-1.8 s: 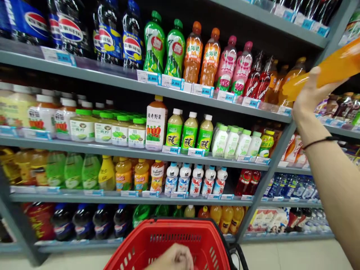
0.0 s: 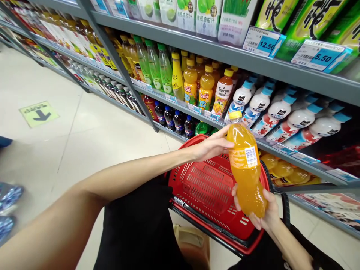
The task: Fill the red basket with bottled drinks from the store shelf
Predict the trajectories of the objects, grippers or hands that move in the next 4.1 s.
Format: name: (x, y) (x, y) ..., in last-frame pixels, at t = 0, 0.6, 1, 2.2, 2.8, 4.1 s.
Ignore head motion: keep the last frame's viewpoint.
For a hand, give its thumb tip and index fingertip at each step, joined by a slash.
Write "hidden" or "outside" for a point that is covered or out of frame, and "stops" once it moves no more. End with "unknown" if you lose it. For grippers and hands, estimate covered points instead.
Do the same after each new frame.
orange soda bottle with yellow cap: (245, 165) (241, 175) (245, 177) (231, 151) (235, 154) (226, 164)
left hand: (236, 145)/(247, 125) (249, 186)/(253, 152) (252, 194)/(255, 159) (225, 122)/(228, 126) (222, 118)/(231, 126) (224, 145)/(225, 147)
right hand: (264, 189)/(239, 186) (240, 182)/(217, 184) (242, 184)/(221, 184) (246, 176)/(248, 163) (243, 185)/(267, 166) (240, 184)/(227, 177)

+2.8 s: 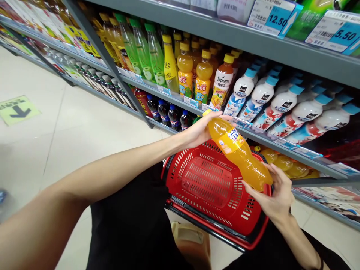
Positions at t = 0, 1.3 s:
orange soda bottle with yellow cap: (237, 151) (226, 161)
left hand: (223, 111)/(233, 120) (225, 141)/(224, 143)
right hand: (245, 183)/(272, 163) (241, 182)/(227, 175)

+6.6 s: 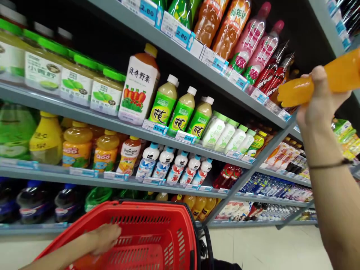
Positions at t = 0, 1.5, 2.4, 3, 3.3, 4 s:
orange soda bottle with yellow cap: (323, 79) (142, 246) (141, 265) (139, 243) (143, 246) (129, 250)
left hand: (128, 240)/(119, 237) (155, 228)/(150, 209) (146, 263)/(153, 229) (143, 214)/(142, 206) (139, 206)/(141, 210) (116, 199)/(135, 203)
right hand: (314, 76)/(330, 71) outside outside (164, 246)/outside (167, 249)/outside outside/(155, 249)

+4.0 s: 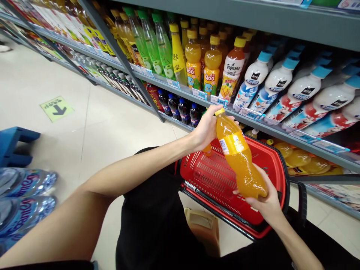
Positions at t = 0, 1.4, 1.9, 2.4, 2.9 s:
orange soda bottle with yellow cap: (238, 154) (247, 157) (240, 158) (240, 155) (232, 163)
left hand: (225, 106)/(238, 120) (226, 104)/(246, 119) (227, 105)/(248, 117) (236, 127)/(238, 134) (243, 164)/(242, 155)
right hand: (248, 195)/(250, 166) (273, 176)/(236, 181) (282, 193)/(244, 178) (246, 184)/(264, 160) (244, 192)/(250, 167)

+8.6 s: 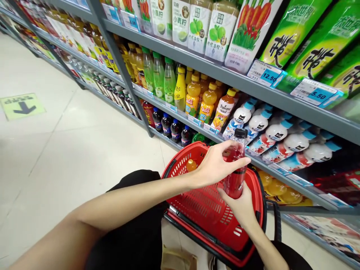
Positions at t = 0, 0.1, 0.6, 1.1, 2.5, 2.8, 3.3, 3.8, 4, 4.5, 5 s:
red drink bottle with black cap: (236, 165) (238, 167) (244, 176) (248, 180) (244, 178) (244, 178) (244, 178) (243, 179) (243, 179) (243, 178) (240, 178)
left hand: (252, 161)/(245, 150) (254, 167)/(251, 150) (256, 183)/(255, 146) (252, 182)/(253, 144) (249, 190)/(252, 150) (249, 190)/(252, 151) (248, 190)/(252, 151) (248, 190)/(251, 151) (248, 190)/(250, 150) (248, 190)/(251, 150) (248, 186)/(245, 148)
right hand: (217, 187)/(227, 182) (218, 192)/(226, 191) (234, 208)/(219, 200) (256, 196)/(219, 198) (246, 181)/(217, 185) (244, 179)/(215, 185) (244, 180)/(216, 186) (244, 180)/(214, 184) (244, 181)/(215, 184) (246, 180)/(215, 184) (243, 177)/(214, 188)

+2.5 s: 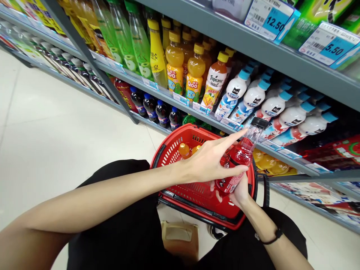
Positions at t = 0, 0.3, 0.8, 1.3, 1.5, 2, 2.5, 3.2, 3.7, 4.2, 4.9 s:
red drink bottle with black cap: (238, 159) (238, 159) (238, 159) (237, 159) (237, 160) (237, 159) (233, 159) (225, 158) (215, 160) (208, 160) (207, 156)
left hand: (246, 171)/(249, 128) (245, 171)/(248, 129) (245, 172)/(249, 129) (244, 171)/(248, 129) (244, 171)/(247, 128) (244, 171)/(248, 128) (244, 167)/(240, 127) (233, 150)/(225, 145) (215, 163)/(213, 159) (209, 162)/(209, 158) (208, 156)/(209, 153)
right hand: (242, 162)/(211, 168) (239, 160)/(209, 168) (240, 161)/(210, 169) (239, 161)/(208, 168) (239, 162)/(209, 168) (241, 161)/(208, 167) (238, 158)/(208, 172) (226, 163)/(215, 165) (220, 187)/(224, 188) (222, 204)/(221, 202) (222, 207)/(219, 201)

